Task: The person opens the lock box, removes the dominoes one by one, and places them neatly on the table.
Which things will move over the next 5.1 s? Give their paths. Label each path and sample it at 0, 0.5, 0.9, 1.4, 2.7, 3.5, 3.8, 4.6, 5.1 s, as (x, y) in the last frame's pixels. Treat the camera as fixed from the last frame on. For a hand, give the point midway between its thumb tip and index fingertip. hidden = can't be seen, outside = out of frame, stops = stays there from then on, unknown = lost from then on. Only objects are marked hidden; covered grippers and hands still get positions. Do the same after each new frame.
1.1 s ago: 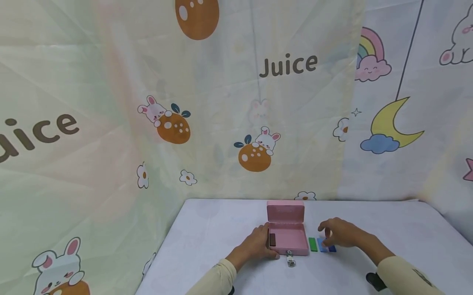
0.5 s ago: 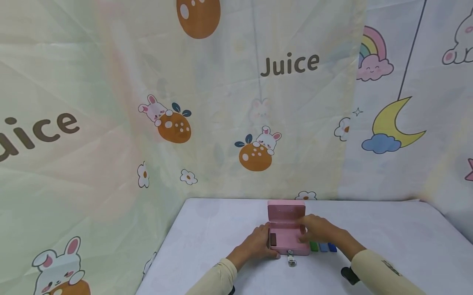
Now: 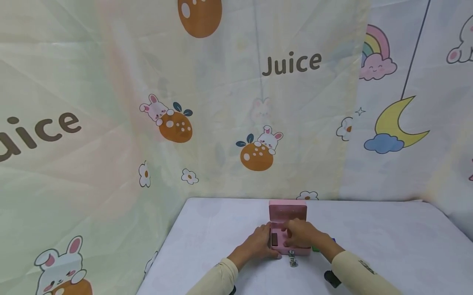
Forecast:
brown domino: (274, 239) (274, 239) (274, 239) (275, 237) (283, 236) (293, 236) (296, 236) (309, 235) (322, 235)
right hand: (285, 241) (279, 241) (276, 240) (276, 241) (281, 239) (293, 239) (295, 238) (309, 238) (324, 240)

